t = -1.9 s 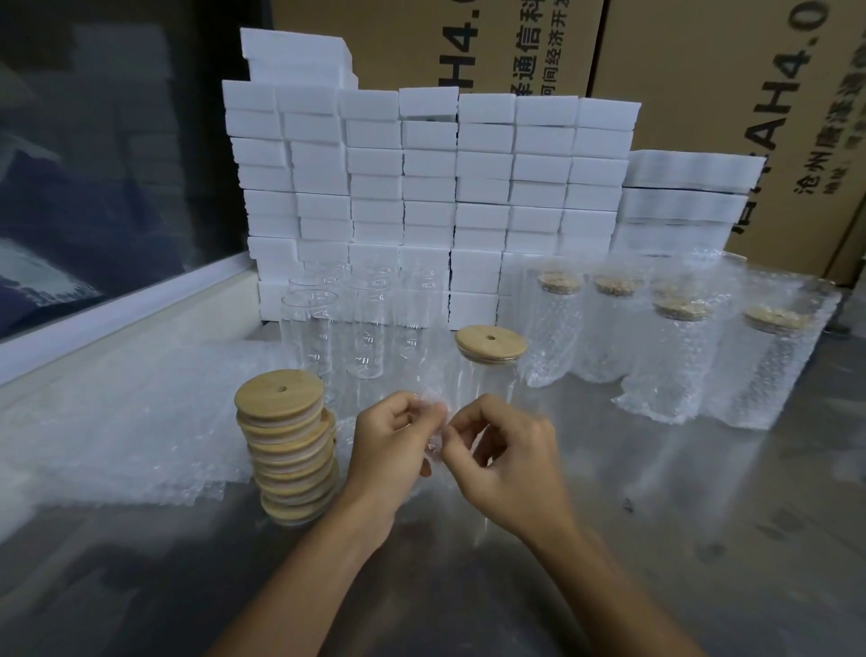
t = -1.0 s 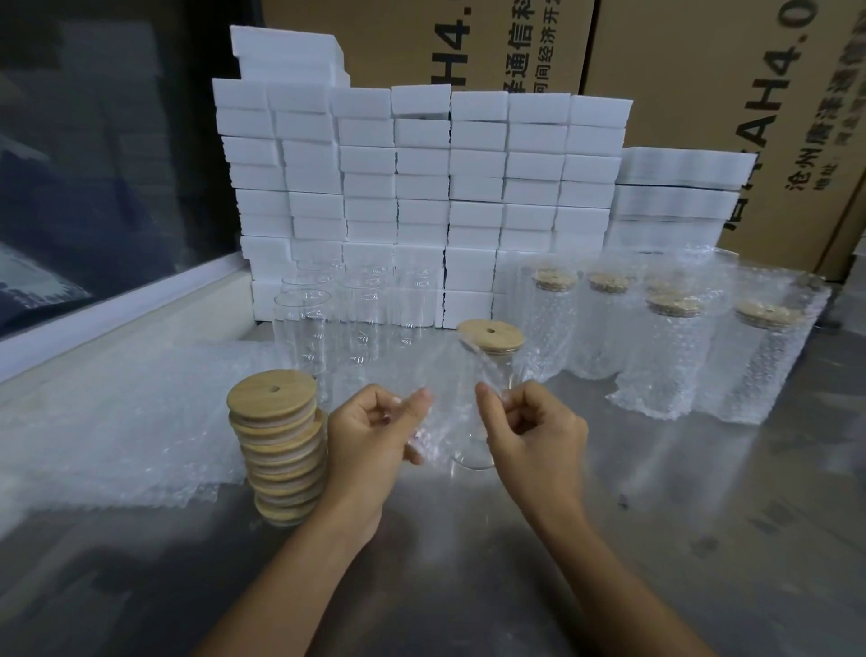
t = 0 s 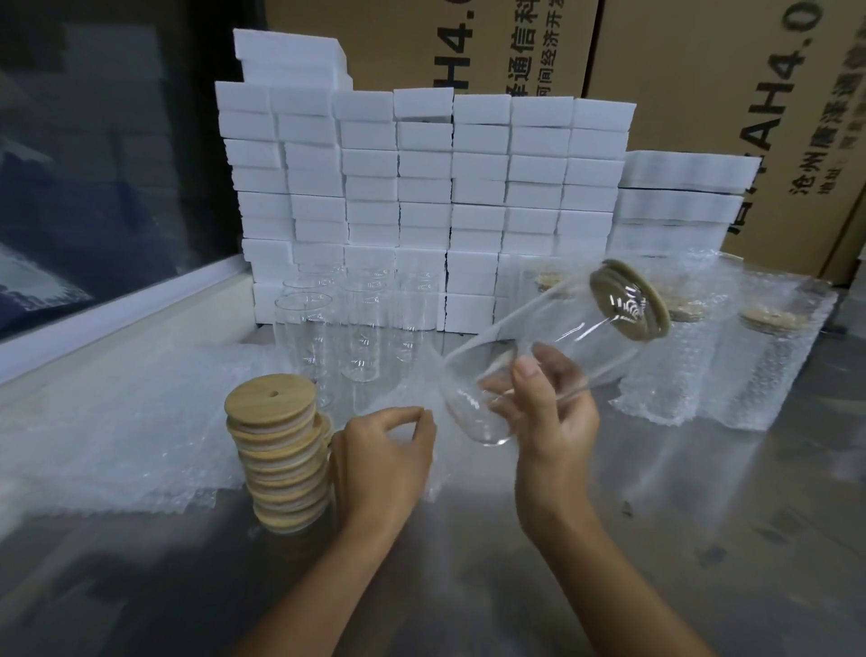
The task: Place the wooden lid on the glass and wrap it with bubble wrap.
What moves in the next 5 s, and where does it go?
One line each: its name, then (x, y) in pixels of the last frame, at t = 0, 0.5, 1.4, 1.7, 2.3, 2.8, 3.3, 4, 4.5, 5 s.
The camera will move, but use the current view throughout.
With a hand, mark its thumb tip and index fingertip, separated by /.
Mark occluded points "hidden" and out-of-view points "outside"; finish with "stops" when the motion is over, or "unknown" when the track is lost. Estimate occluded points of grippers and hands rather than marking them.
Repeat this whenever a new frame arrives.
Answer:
glass with wooden lid: (548, 352) (489, 389) (466, 410) (456, 404) (440, 412) (454, 433) (472, 426) (464, 446) (414, 412) (413, 412)
bubble wrap bag: (413, 406) (395, 393) (391, 381) (397, 380) (400, 392) (450, 399) (481, 420) (467, 446) (424, 405) (423, 403)
left hand: (426, 406)/(425, 402) (449, 455)/(414, 395) (407, 455)/(404, 355) (402, 453)/(399, 355) (436, 474)/(465, 367) (441, 446)/(464, 374) (509, 473)/(452, 375) (507, 440)/(455, 378) (467, 400)/(396, 339) (463, 406)/(378, 348)
right hand: (521, 367)/(526, 347) (464, 394)/(457, 378) (418, 461)/(435, 434) (453, 441)/(425, 397) (437, 456)/(465, 415) (497, 385)/(523, 442) (531, 370)/(508, 383) (497, 389)/(482, 415) (456, 421)/(447, 409) (460, 440)/(455, 427)

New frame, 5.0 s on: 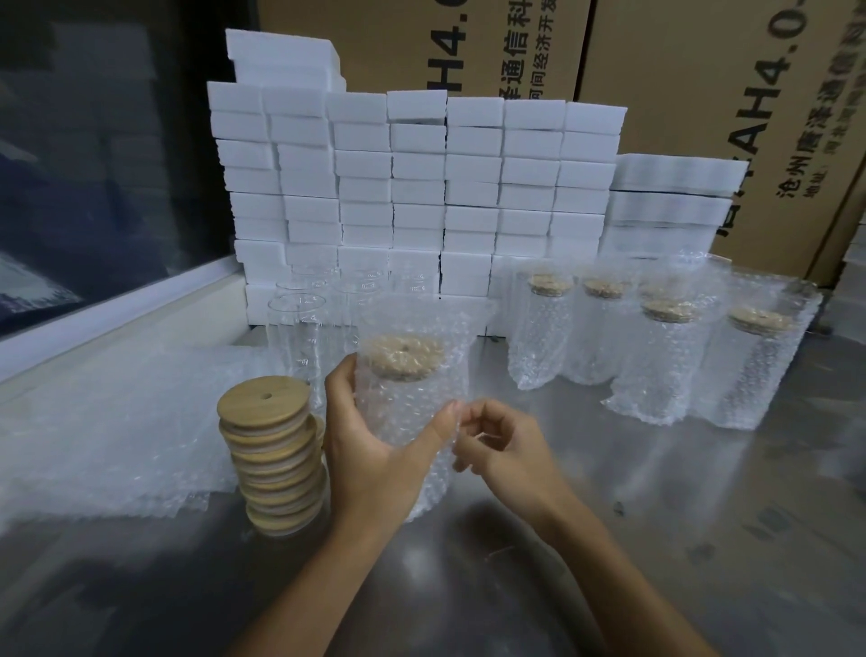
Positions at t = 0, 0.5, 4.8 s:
glass with wooden lid: (407, 413) (433, 416) (588, 347)
bubble wrap bag: (417, 404) (438, 402) (590, 340)
left hand: (457, 407)/(372, 349) (477, 425)/(397, 350) unknown
right hand: (454, 441)/(449, 428) (402, 469)/(421, 421) (217, 428)/(257, 398)

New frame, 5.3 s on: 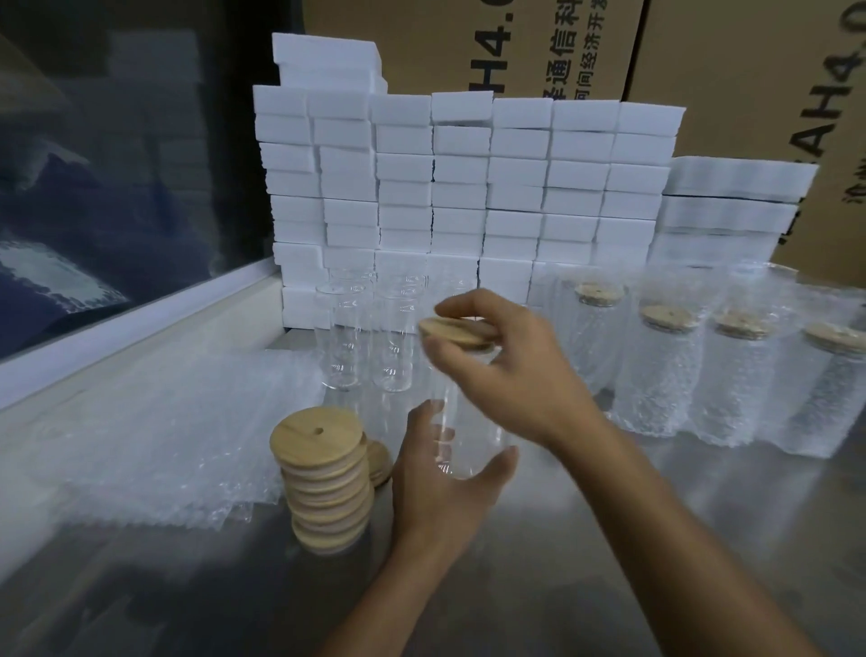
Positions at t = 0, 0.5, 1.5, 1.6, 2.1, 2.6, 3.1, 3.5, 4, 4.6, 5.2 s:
clear glass: (468, 410) (488, 439) (516, 438) (506, 432) (492, 416) (491, 427) (491, 424) (495, 417) (527, 402) stops
round wooden lid: (457, 332) (499, 340) (514, 345) (509, 346) (498, 355) (500, 355) (499, 354) (504, 348) (519, 345) stops
bubble wrap bag: hidden hidden hidden hidden (211, 434) (306, 354) (259, 413) (290, 359) (432, 411) (459, 415) (426, 319)
left hand: (522, 449)/(449, 393) (523, 453)/(480, 405) (551, 446)/(508, 402) (548, 444)/(483, 391) (525, 427)/(454, 348) (320, 237)/(317, 242) (266, 411)/(238, 404) (281, 295)/(282, 300) (477, 339)/(475, 338) (504, 317)/(491, 300) (430, 293)/(423, 304)
right hand: (425, 339)/(430, 317) (453, 338)/(474, 352) (490, 324)/(471, 326) (471, 324)/(466, 325) (451, 369)/(467, 336) (454, 371)/(471, 336) (453, 370)/(470, 335) (453, 369)/(494, 319) (499, 288)/(541, 256) (502, 317)/(515, 290) (442, 375)/(448, 323)

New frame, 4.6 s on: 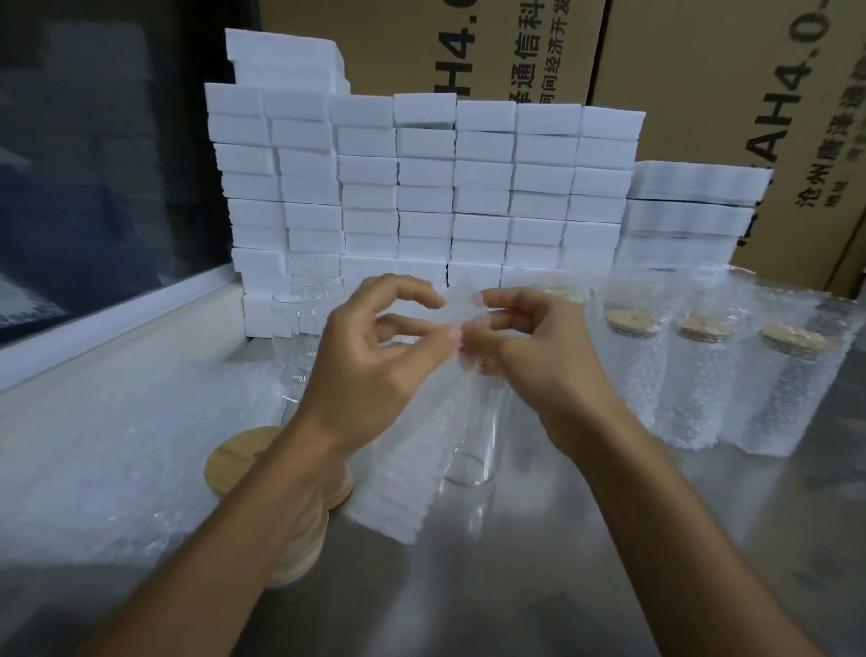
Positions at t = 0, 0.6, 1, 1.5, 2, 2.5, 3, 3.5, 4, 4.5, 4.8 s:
clear glass: (476, 423) (476, 423) (476, 423) (476, 423) (468, 411) (417, 314) (455, 306) (434, 329) (422, 365) (413, 398) (416, 403)
round wooden lid: (473, 358) (473, 358) (473, 358) (473, 358) (477, 348) (498, 261) (534, 246) (454, 281) (435, 329) (424, 371) (429, 377)
bubble wrap bag: (413, 433) (379, 331) (384, 405) (395, 346) (357, 350) (385, 401) (395, 402) (405, 389) (407, 398) (406, 412) (421, 400)
left hand: (457, 329)/(443, 311) (383, 303)/(376, 315) (403, 308)/(427, 330) (333, 311)/(328, 284) (323, 327)/(354, 321) (390, 372)/(380, 347) (406, 379)/(402, 294) (398, 387)/(389, 304) (402, 400)/(404, 325) (419, 396)/(412, 311) (434, 388)/(440, 300)
right hand: (458, 327)/(472, 299) (394, 391)/(401, 335) (387, 341)/(406, 364) (462, 299)/(461, 326) (428, 433)/(468, 382) (440, 262)/(387, 318) (452, 277)/(437, 288) (384, 372)/(438, 299) (429, 318)/(424, 342) (420, 359)/(431, 376) (429, 360)/(464, 375)

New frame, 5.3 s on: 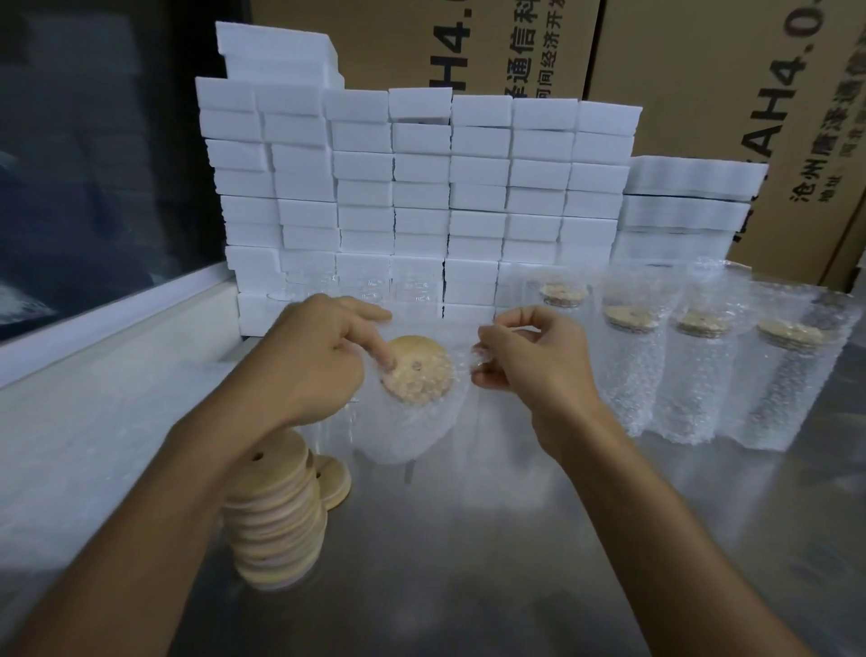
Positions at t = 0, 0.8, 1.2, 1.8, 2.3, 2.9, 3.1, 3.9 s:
clear glass: (410, 404) (428, 434) (401, 436) (514, 383) (555, 374) (565, 366) stops
round wooden lid: (415, 368) (429, 361) (405, 366) (519, 333) (563, 322) (571, 314) stops
bubble wrap bag: (413, 393) (433, 418) (410, 423) (520, 367) (566, 356) (570, 353) stops
left hand: (334, 357)/(407, 362) (380, 339)/(365, 337) (451, 411)/(403, 279) (403, 344)/(390, 315) (383, 366)/(373, 332) (327, 508)/(353, 406) (329, 497)/(351, 406) (277, 341)/(257, 338)
right hand: (485, 333)/(492, 328) (406, 501)/(398, 416) (379, 484)/(375, 379) (473, 423)/(506, 394) (522, 401)/(581, 393) (544, 396)/(599, 396) (562, 397)/(604, 406) (337, 380)/(392, 351)

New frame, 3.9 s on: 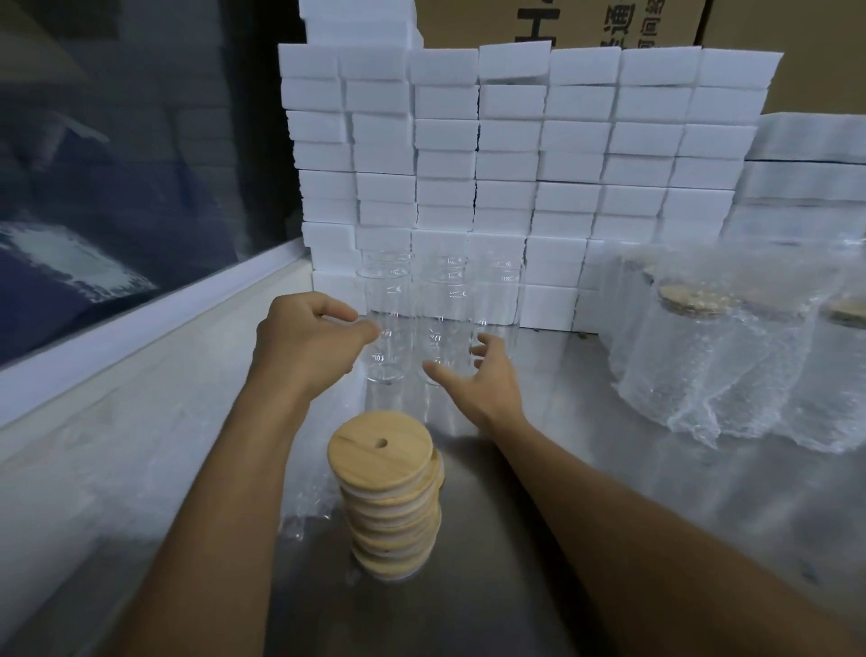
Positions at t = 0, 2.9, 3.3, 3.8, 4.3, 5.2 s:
clear glass: (444, 332) (523, 398) (554, 407) (599, 459) (614, 467) (588, 434)
round wooden lid: (380, 450) (618, 348) (638, 370) (655, 378) (689, 391) (608, 358)
left hand: (381, 320)/(360, 317) (587, 466)/(518, 390) (599, 475)/(538, 385) (680, 532)/(619, 429) (723, 565)/(656, 441) (626, 503)/(566, 385)
right hand: (425, 362)/(477, 334) (605, 369)/(612, 345) (657, 387)/(640, 349) (677, 382)/(652, 366) (716, 391)/(672, 360) (575, 478)/(621, 377)

